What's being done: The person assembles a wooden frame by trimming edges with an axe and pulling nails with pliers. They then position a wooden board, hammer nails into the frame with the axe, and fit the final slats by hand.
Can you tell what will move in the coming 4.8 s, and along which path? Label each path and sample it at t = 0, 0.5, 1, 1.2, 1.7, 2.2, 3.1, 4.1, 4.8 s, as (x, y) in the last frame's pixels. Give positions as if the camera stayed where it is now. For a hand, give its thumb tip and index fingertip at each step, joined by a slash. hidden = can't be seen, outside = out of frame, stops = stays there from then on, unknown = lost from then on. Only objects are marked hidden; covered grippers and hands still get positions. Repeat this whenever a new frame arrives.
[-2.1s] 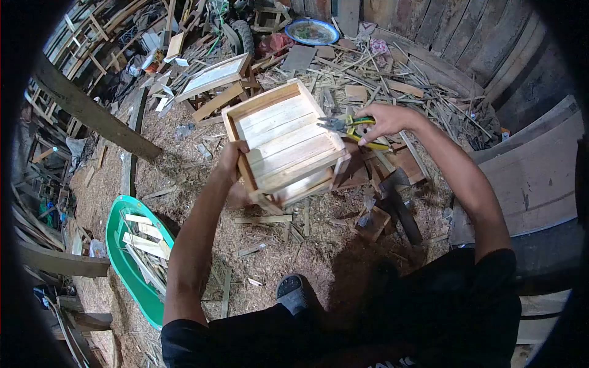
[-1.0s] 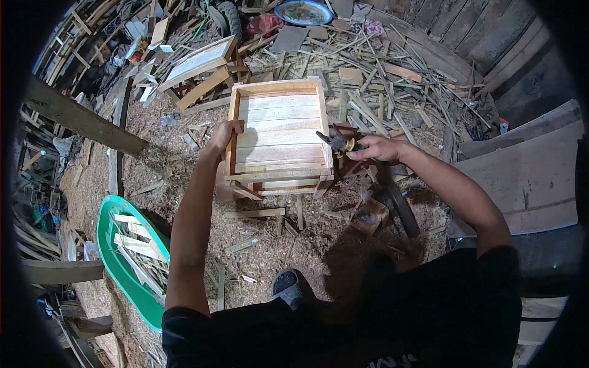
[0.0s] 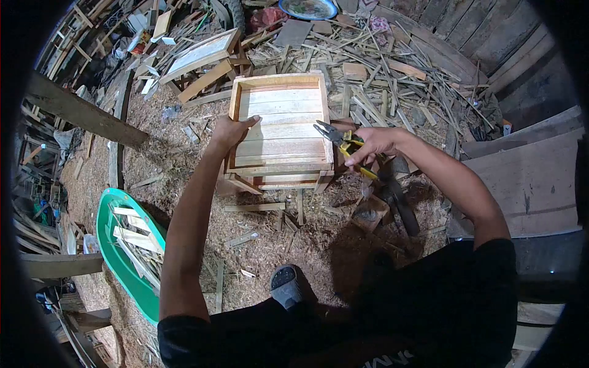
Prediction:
two-tier wooden shelf frame: (280, 134) (279, 136) (279, 136) (279, 137) (278, 135) (277, 136) (279, 136) (302, 130) (281, 121)
pliers with yellow-green handles: (344, 144) (344, 131) (342, 127) (346, 130) (343, 134) (340, 132) (354, 120) hidden (361, 183)
left hand: (258, 119)/(244, 129) (260, 117)/(241, 133) (259, 118)/(243, 129) (260, 116)/(240, 130) (259, 115)/(242, 130) (261, 115)/(242, 129) (244, 106)/(244, 121) (266, 104)/(279, 105) (248, 77)/(269, 77)
right hand: (348, 164)/(347, 160) (345, 154)/(350, 138) (345, 144)/(352, 120) (343, 155)/(345, 129) (342, 159)/(345, 154) (343, 158)/(350, 139) (345, 139)/(348, 125) (306, 195)/(315, 167) (293, 116)/(293, 95)

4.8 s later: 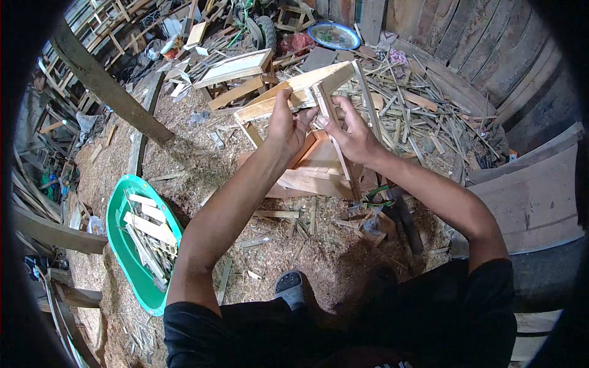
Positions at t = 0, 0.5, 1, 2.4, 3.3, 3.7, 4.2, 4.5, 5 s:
two-tier wooden shelf frame: (311, 126) (311, 120) (336, 112) (316, 134) stops
left hand: (288, 87)/(303, 91) (285, 91)/(298, 98) (294, 125)/(314, 129) (275, 162)/(266, 147) (274, 166)/(267, 154) (268, 152)/(266, 148) (268, 152)/(268, 148) (267, 152)/(267, 149) (275, 165)/(267, 152)
right hand: (323, 120)/(322, 106) (319, 122)/(320, 105) (331, 136)/(320, 115) (285, 157)/(279, 142) (288, 157)/(279, 143) (288, 158)/(281, 145) (280, 150)/(281, 144) (280, 151)/(278, 143) (282, 156)/(274, 145)

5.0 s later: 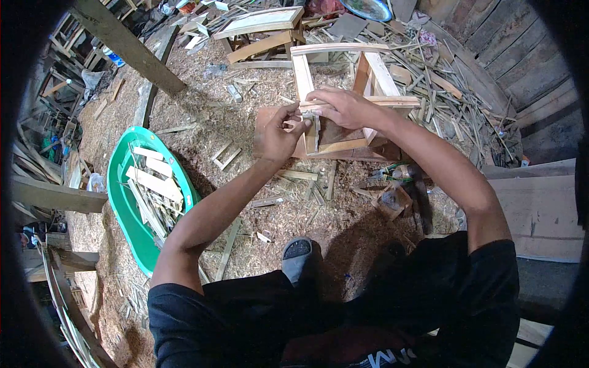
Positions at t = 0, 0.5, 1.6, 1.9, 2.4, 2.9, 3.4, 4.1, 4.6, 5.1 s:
left hand: (308, 121)/(300, 105) (305, 119)/(300, 103) (305, 121)/(301, 107) (301, 120)/(298, 106) (363, 158)/(368, 150) (378, 215)/(390, 203) (377, 216)/(384, 204) (359, 197)/(366, 185) (307, 149)/(302, 144) (309, 123)/(301, 111)
right hand: (318, 111)/(310, 99) (318, 112)/(307, 102) (318, 110)/(307, 101) (323, 103)/(313, 98) (396, 124)/(394, 116) (398, 204)/(397, 200) (394, 202)/(394, 198) (398, 181)/(399, 178) (406, 126)/(401, 125) (384, 116)/(388, 107)

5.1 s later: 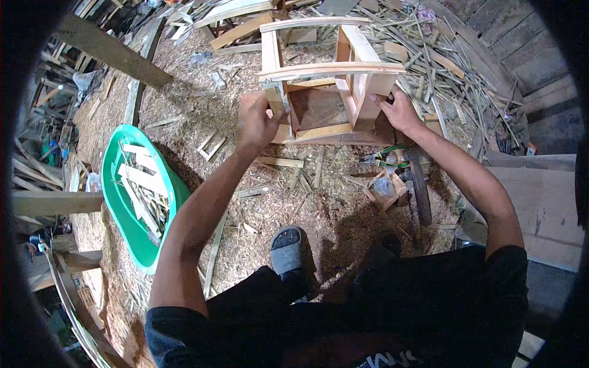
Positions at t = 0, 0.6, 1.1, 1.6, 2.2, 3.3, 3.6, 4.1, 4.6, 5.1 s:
two-tier wooden shelf frame: (322, 80) (199, 90) (195, 86) (205, 96) stops
thick reddish-brown board: (318, 117) (318, 117) (318, 117) (319, 119) (320, 124) (337, 200) (319, 255) (280, 271) (283, 246) (280, 247)
left hand: (284, 109)/(276, 96) (179, 131)/(169, 126) (185, 120)/(175, 121) (256, 129)/(240, 127) (245, 135)/(238, 131) (234, 168)/(231, 184) (184, 233)/(172, 237) (178, 290)/(172, 290) (212, 281)/(204, 275) (205, 172)/(194, 150)
right hand: (371, 97)/(376, 87) (234, 81)/(243, 68) (226, 80)/(240, 70) (373, 108)/(386, 109) (381, 110)/(396, 116) (437, 182)/(436, 188) (448, 249)/(443, 249) (389, 266)/(387, 263) (353, 241)/(358, 243) (233, 187)/(240, 182)

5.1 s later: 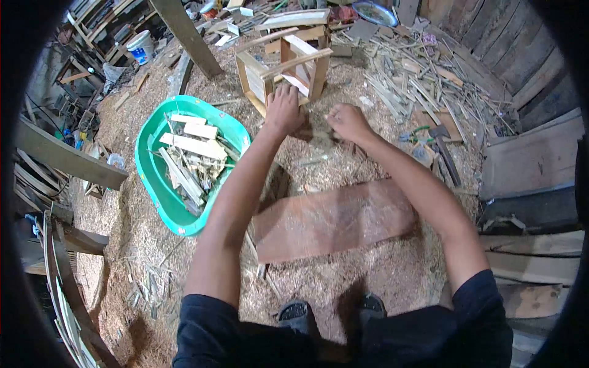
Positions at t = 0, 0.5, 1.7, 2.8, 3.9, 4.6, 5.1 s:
two-tier wooden shelf frame: (282, 72) (284, 72) (337, 188) (355, 199) stops
axe with dark wooden handle: (446, 153) (446, 153) (446, 153) (446, 153) (445, 150) (461, 130) (358, 152)
left hand: (300, 108)/(295, 88) (280, 80)/(277, 72) (305, 191)/(309, 170) (419, 182)/(412, 178) (465, 165)/(463, 158) (501, 134)/(497, 133) (438, 204)/(421, 206)
right hand: (329, 117)/(333, 116) (309, 83)/(312, 80) (383, 173)/(386, 164) (440, 182)/(439, 181) (454, 174)/(455, 172) (510, 170)/(494, 173) (481, 171)/(460, 147)

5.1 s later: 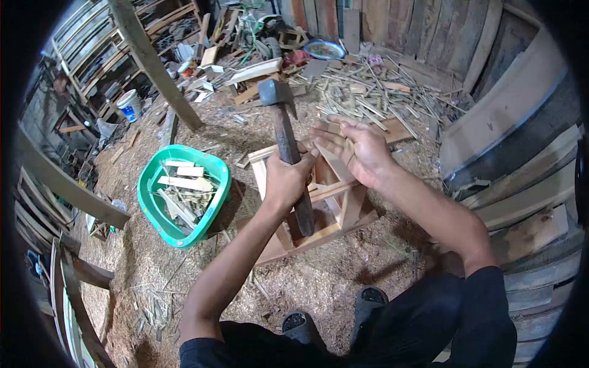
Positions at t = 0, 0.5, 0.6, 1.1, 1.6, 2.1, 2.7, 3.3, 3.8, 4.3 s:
axe with dark wooden handle: (289, 152) (257, 149) (259, 148) (273, 157) (323, 122) (310, 182) (307, 192) (315, 196) (293, 193) (290, 195)
left hand: (316, 151)/(308, 156) (281, 151)/(278, 147) (279, 147)/(279, 147) (284, 169)/(283, 165) (254, 178)/(255, 180) (269, 181)/(272, 185) (260, 175)/(268, 175) (242, 183)/(244, 182) (251, 203)/(253, 201) (270, 196)/(275, 191)
right hand: (343, 124)/(328, 118) (281, 129)/(276, 113) (281, 130)/(277, 113) (251, 153)/(262, 136) (300, 95)/(309, 93) (280, 177)/(285, 165) (278, 176)/(286, 171) (283, 199)/(291, 175) (289, 212)/(289, 188) (290, 217)/(287, 193)

